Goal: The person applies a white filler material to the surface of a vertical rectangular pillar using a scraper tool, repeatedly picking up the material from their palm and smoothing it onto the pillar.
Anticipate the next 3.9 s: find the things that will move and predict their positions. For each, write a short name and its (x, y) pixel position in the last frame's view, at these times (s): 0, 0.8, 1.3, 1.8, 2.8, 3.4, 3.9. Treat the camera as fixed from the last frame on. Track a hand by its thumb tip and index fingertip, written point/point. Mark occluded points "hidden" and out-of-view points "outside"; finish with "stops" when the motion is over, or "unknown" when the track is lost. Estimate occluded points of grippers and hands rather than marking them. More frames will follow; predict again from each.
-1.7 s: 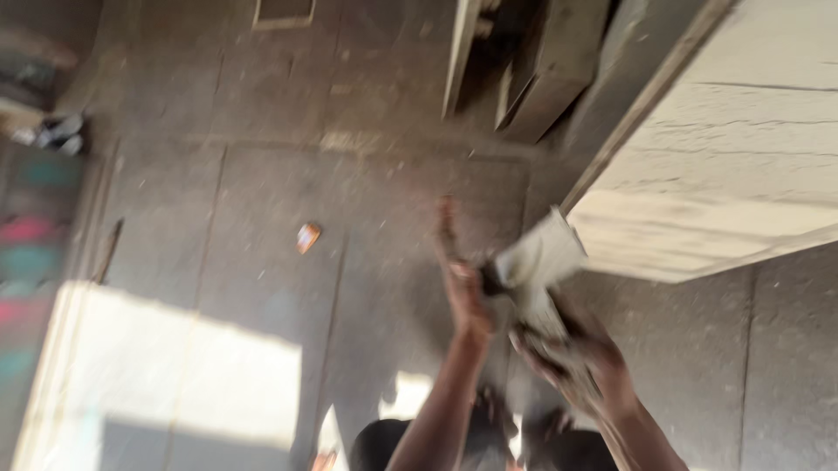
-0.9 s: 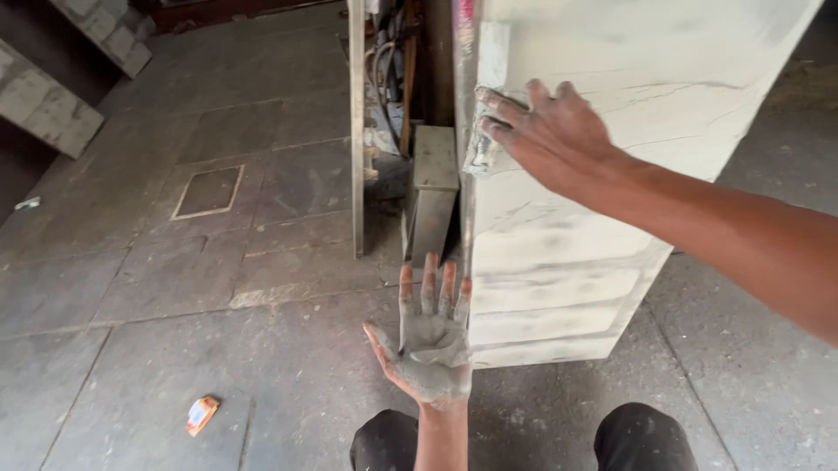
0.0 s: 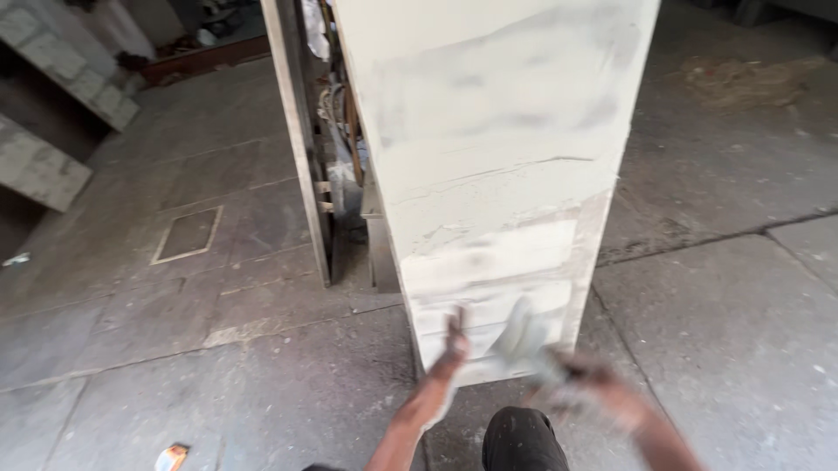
metal putty scraper: (526, 347) (342, 352) (417, 17) (481, 151) (585, 370) (456, 379) (447, 224)
left hand: (451, 335)/(458, 309) (228, 382)/(253, 307) (147, 393)/(202, 322) (223, 373)/(284, 311) (460, 293)/(482, 281) (378, 298)/(399, 296) (333, 312)/(362, 304)
right hand: (542, 388)/(531, 353) (386, 397)/(349, 352) (405, 180)/(402, 148) (505, 185)/(515, 146) (598, 400)/(575, 376) (483, 422)/(468, 372) (495, 241)/(448, 238)

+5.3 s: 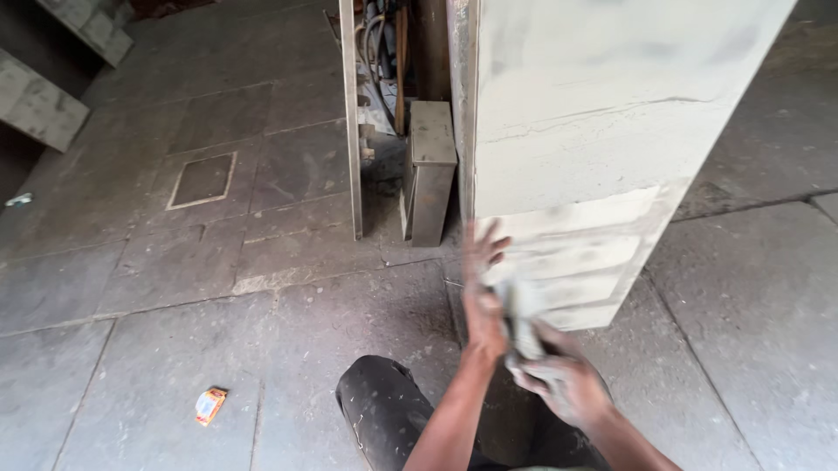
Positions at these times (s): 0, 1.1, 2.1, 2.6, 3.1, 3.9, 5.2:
metal putty scraper: (521, 321) (700, 99) (509, 306) (464, 333) (483, 336) (521, 344) (542, 202)
left hand: (484, 299)/(480, 223) (353, 298)/(397, 261) (430, 301)/(404, 262) (290, 324)/(338, 271) (310, 302)/(360, 250) (479, 285)/(504, 277) (241, 423)/(272, 396)
right hand: (525, 360)/(516, 342) (731, 152)/(693, 120) (535, 366)/(510, 315) (501, 358)/(463, 337) (467, 30)/outside (553, 374)/(531, 334) (507, 234)/(566, 203)

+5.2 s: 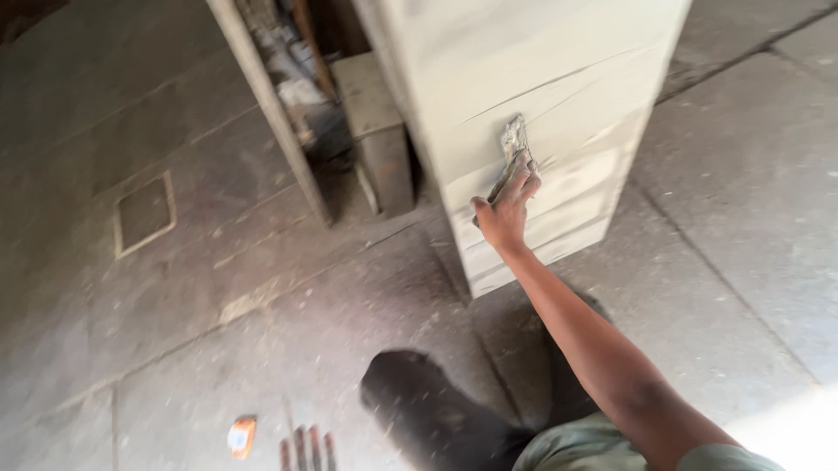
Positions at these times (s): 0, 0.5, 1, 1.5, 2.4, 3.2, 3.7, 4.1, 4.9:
metal putty scraper: (511, 154) (356, 238) (462, 323) (426, 111) (650, 223) (482, 302) (471, 253) outside (544, 370)
left hand: (273, 457)/(298, 419) (304, 358)/(309, 328) (385, 333)/(383, 278) (374, 318)/(399, 276) (477, 297)/(475, 272) (437, 304)/(408, 250) (329, 356)/(351, 303) (326, 314)/(356, 247) (497, 272)/(534, 301)
right hand: (483, 198)/(536, 148) (369, 267)/(379, 224) (487, 354)/(461, 318) (489, 132)/(437, 127) (674, 262)/(640, 221) (522, 347)/(490, 302) (502, 265)/(489, 259) (481, 143)/(465, 127) (572, 382)/(538, 364)

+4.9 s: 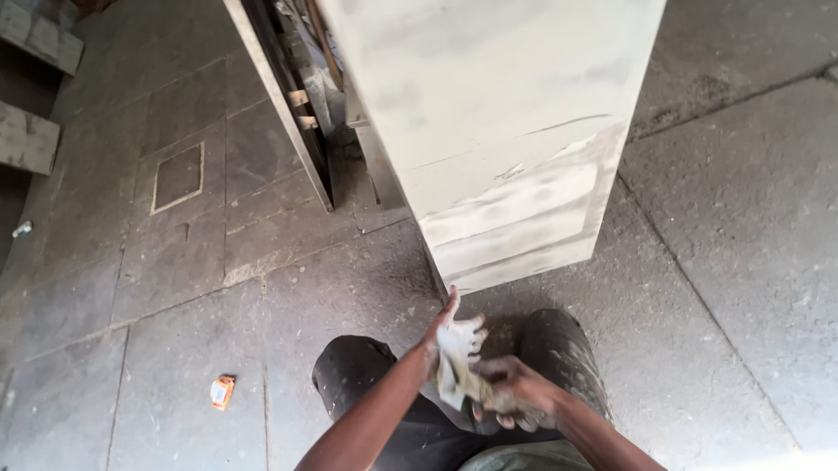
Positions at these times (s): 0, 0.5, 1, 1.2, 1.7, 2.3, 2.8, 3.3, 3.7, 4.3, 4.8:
metal putty scraper: (465, 382) (627, 150) (488, 191) (447, 198) (330, 289) (410, 195) (515, 121) (563, 271) (479, 381) (456, 335) (435, 323)
left hand: (443, 282)/(482, 313) (326, 275)/(366, 267) (226, 372)/(263, 342) (227, 383)/(260, 349) (267, 304)/(270, 272) (308, 305)/(347, 265) (320, 316)/(356, 285) (432, 279)/(434, 261) (421, 273)/(428, 247) (314, 276)/(369, 235) (339, 261)/(391, 248)
right hand: (487, 397)/(463, 375) (622, 179)/(642, 147) (460, 232)/(506, 190) (409, 231)/(453, 212) (354, 328)/(340, 290) (460, 225)/(404, 208) (545, 149)/(517, 126) (586, 305)/(566, 259) (519, 404)/(481, 369) (482, 369)/(464, 317) (480, 346)/(442, 304)

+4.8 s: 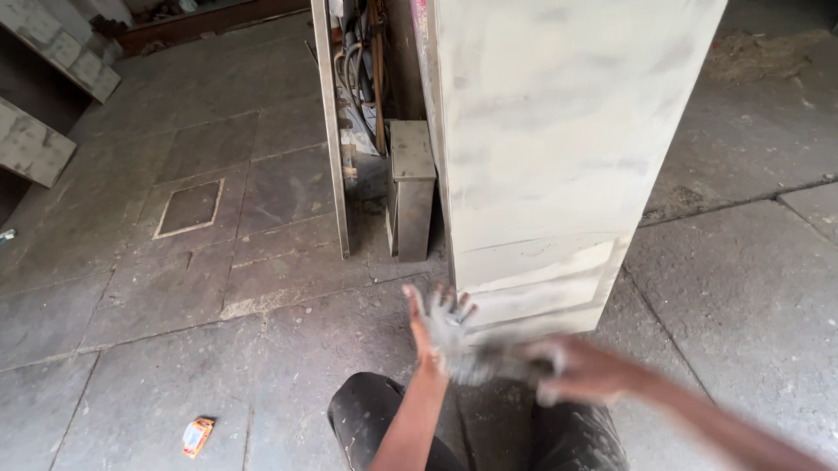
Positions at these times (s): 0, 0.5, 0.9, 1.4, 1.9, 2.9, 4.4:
metal putty scraper: (495, 360) (494, 50) (652, 43) (720, 167) (526, 372) (457, 77) (581, 291)
left hand: (402, 290)/(440, 286) (369, 334)/(403, 316) (332, 334)/(354, 316) (442, 277)/(431, 282) (496, 269)/(498, 251) (307, 318)/(345, 255) (535, 261)/(517, 199)
right hand: (541, 387)/(502, 342) (564, 63)/(505, 79) (708, 88)/(648, 72) (729, 198)/(718, 160) (572, 390)/(554, 352) (514, 96)/(467, 95) (601, 358)/(579, 308)

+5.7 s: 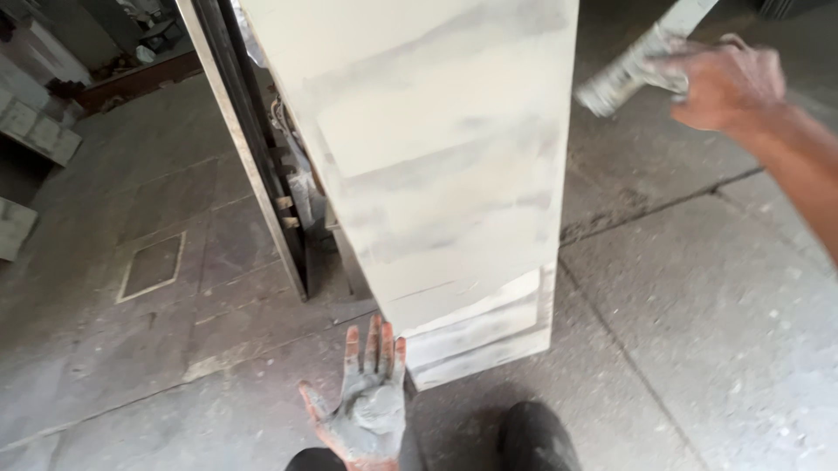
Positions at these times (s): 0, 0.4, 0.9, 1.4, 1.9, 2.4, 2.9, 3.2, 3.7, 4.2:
metal putty scraper: (648, 55) (619, 40) (506, 370) (469, 309) (443, 177) (597, 143) (554, 281) (440, 358) (388, 192) (561, 148)
left hand: (299, 380)/(357, 324) (327, 371)/(383, 316) (459, 351)/(459, 344) (379, 334)/(392, 322) (378, 379)/(401, 361) (342, 390)/(369, 374) (497, 282)/(472, 243) (343, 360)/(358, 281) (236, 393)/(276, 321) (260, 401)/(306, 328)
right hand: (672, 97)/(650, 60) (558, 76)/(560, 70) (531, 402)/(517, 376) (505, 345)/(454, 321) (514, 187)/(449, 193) (649, 169)/(599, 167) (576, 334)/(550, 293) (468, 407)/(452, 354) (432, 214)/(398, 205) (600, 182)/(561, 166)

